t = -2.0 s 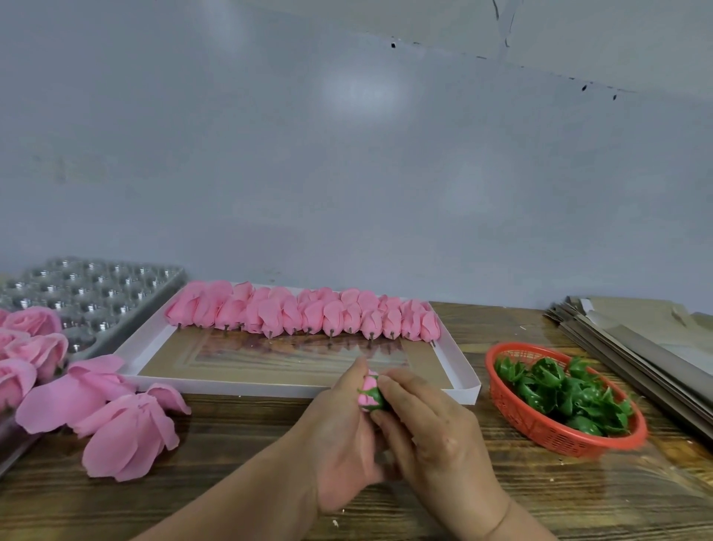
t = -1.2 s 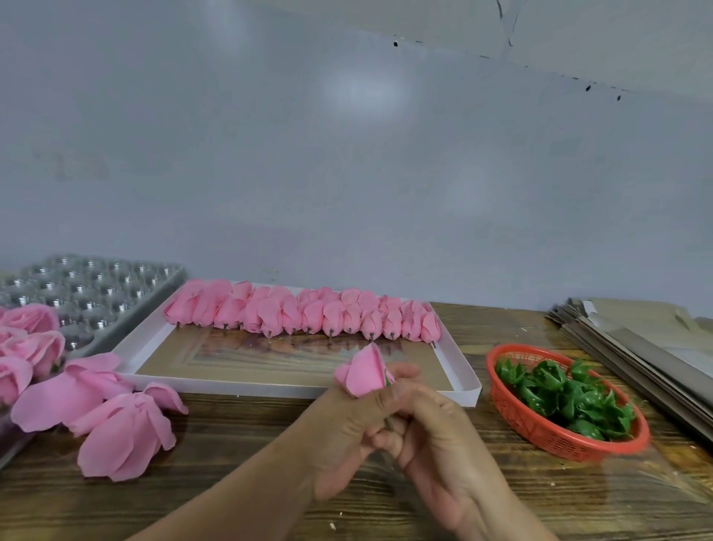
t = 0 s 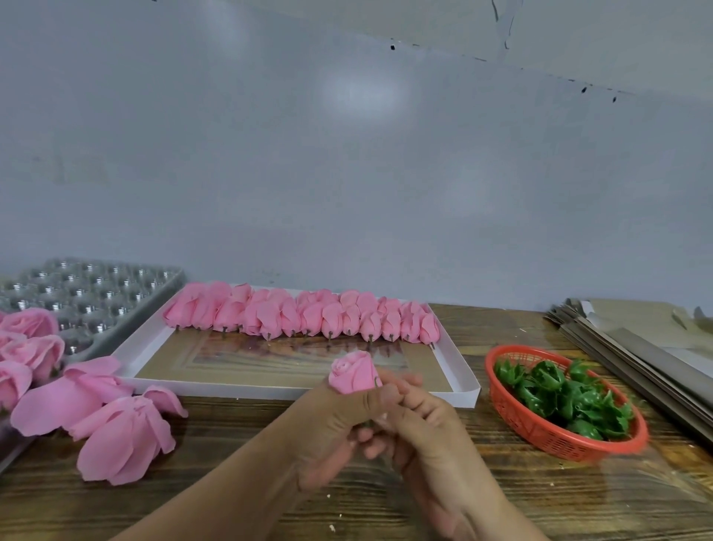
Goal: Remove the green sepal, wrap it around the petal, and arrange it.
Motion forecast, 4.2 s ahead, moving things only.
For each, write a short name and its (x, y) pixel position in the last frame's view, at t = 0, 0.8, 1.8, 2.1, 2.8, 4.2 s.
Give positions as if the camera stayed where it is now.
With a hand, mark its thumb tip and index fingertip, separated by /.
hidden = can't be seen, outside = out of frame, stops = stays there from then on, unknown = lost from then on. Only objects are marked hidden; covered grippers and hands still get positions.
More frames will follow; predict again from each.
pink rose with green sepal: (353, 375) (364, 375) (363, 377) (365, 379) (386, 406) (394, 429)
left hand: (409, 405)/(417, 395) (416, 402)/(424, 397) (421, 400)/(403, 409) (419, 388)/(407, 410) (426, 438)/(412, 405) (418, 449)/(423, 450)
right hand: (348, 430)/(347, 401) (362, 422)/(361, 423) (356, 420)/(358, 420) (362, 426)/(359, 415) (401, 405)/(397, 407) (370, 432)/(382, 419)

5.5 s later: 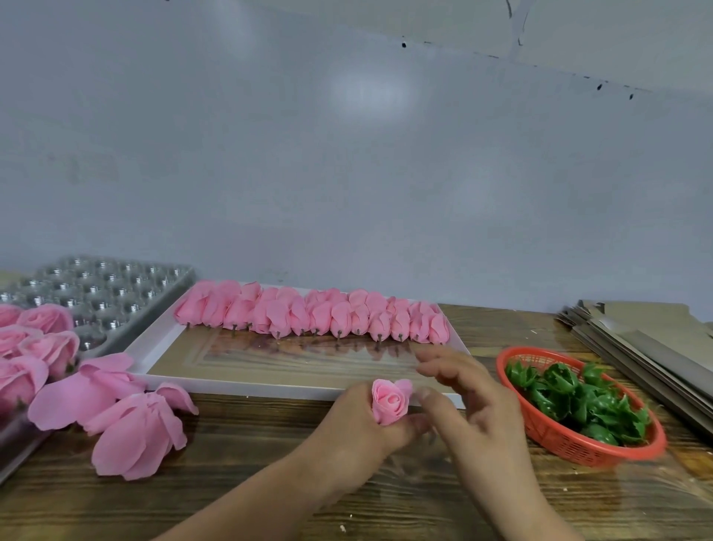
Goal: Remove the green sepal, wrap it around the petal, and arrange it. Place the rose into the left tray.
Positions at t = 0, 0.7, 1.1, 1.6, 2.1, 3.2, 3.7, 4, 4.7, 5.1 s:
pink rose with green sepal: (390, 402) (394, 409) (367, 383) (364, 379) (368, 382) outside (10, 297) (26, 260) (96, 318) (90, 320)
left hand: (434, 420)/(435, 425) (438, 425)/(431, 431) (401, 365)/(403, 405) (381, 347)/(417, 361) (390, 385)/(392, 390) outside (17, 326)/(2, 321) (51, 277)/(29, 273) (91, 331)/(100, 325) (83, 338)/(82, 331)
right hand: (412, 387)/(410, 374) (397, 387)/(405, 413) (416, 389)/(414, 397) (366, 419)/(372, 377) (373, 411)/(378, 399) (327, 474)/(337, 412) (329, 473)/(336, 413) (331, 474)/(336, 416) (334, 474)/(334, 421) (336, 476)/(336, 425)

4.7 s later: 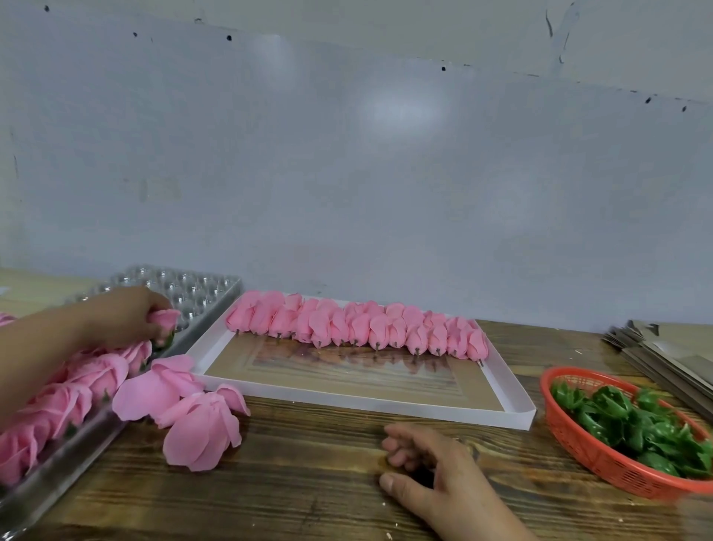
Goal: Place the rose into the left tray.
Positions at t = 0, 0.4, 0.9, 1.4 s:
left hand: (158, 334)/(165, 328) (152, 340)/(151, 334) (155, 326)/(141, 326) (150, 337)/(151, 333)

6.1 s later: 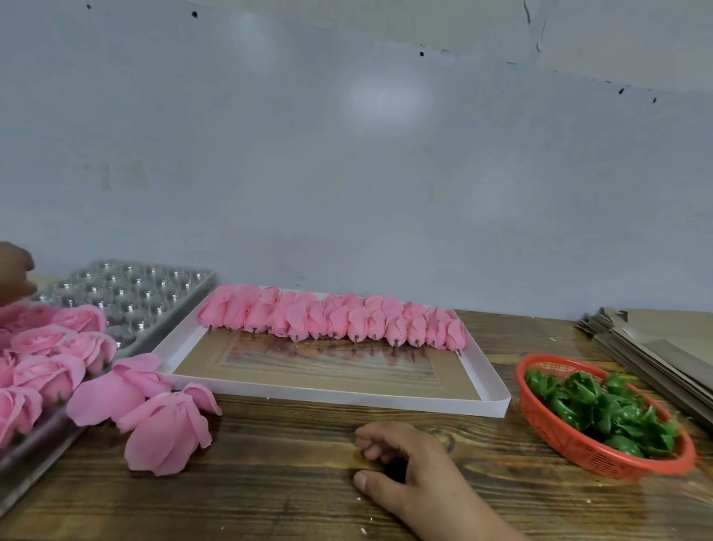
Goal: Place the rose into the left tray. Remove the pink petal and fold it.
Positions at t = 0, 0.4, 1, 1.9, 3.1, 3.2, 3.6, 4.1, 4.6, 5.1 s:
pink petal bud: (456, 335) (456, 335) (456, 335) (456, 334) (451, 361) (446, 363) (424, 365) (412, 370) (374, 365) (348, 384)

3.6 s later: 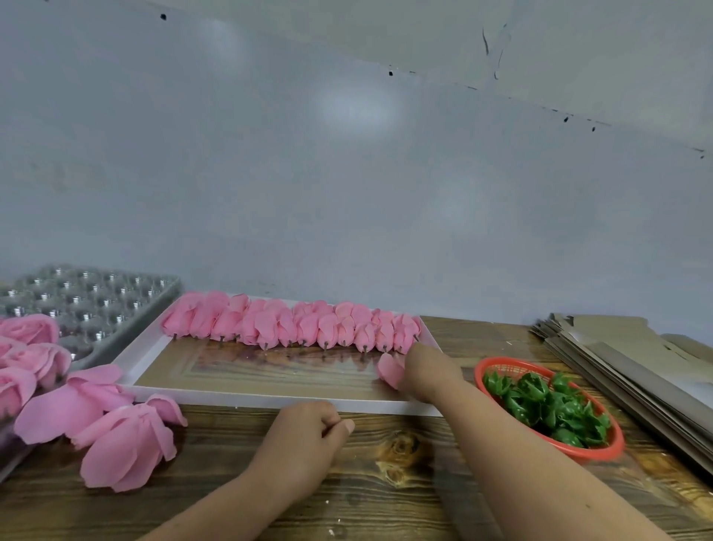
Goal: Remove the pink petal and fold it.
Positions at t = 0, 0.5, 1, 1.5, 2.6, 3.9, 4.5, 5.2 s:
pink petal bud: (391, 370) (379, 375) (342, 372) (317, 391) (336, 400) (323, 392) stops
left hand: (352, 416)/(336, 444) (348, 415)/(350, 429) (386, 398)/(390, 421) (348, 370)/(369, 378) (337, 363)/(372, 389) (356, 375)/(378, 385) (357, 385)/(383, 389) (353, 383)/(387, 399)
right hand: (396, 365)/(405, 378) (396, 374)/(404, 375) (367, 376)/(374, 378) (349, 421)/(355, 424) (327, 419)/(329, 399) (320, 430)/(331, 415) (315, 434)/(327, 426) (317, 427)/(326, 444)

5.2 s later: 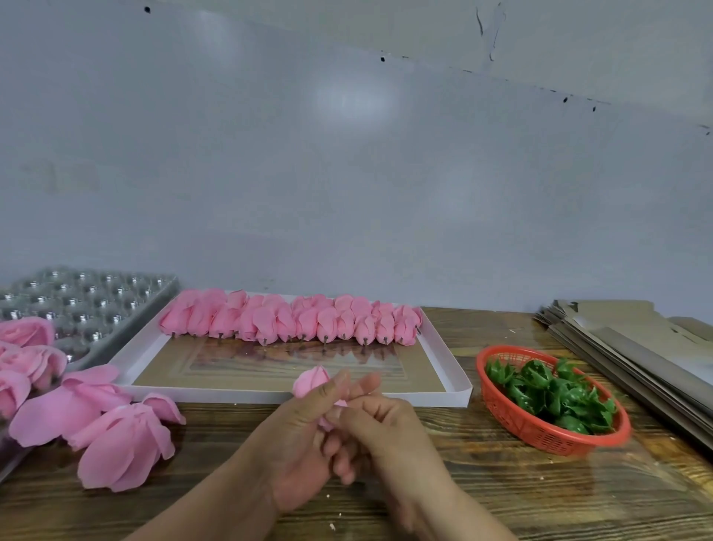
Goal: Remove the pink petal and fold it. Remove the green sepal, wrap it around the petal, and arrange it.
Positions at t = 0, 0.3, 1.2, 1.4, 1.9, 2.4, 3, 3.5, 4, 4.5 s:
pink petal bud: (317, 389) (322, 391) (316, 392) (318, 388) (320, 395) (317, 398) (332, 414) stops
left hand: (350, 375)/(385, 390) (362, 376)/(370, 399) (348, 369)/(351, 395) (351, 372)/(362, 394) (354, 372)/(382, 386) (349, 369)/(344, 406) (365, 388)/(363, 421) stops
right hand: (313, 420)/(324, 438) (325, 427)/(339, 436) (316, 426)/(327, 420) (322, 424)/(335, 442) (318, 424)/(323, 412) (397, 388)/(404, 391) (532, 397)/(531, 399) (541, 383)/(532, 392) (525, 370)/(535, 386) (552, 352)/(550, 359)

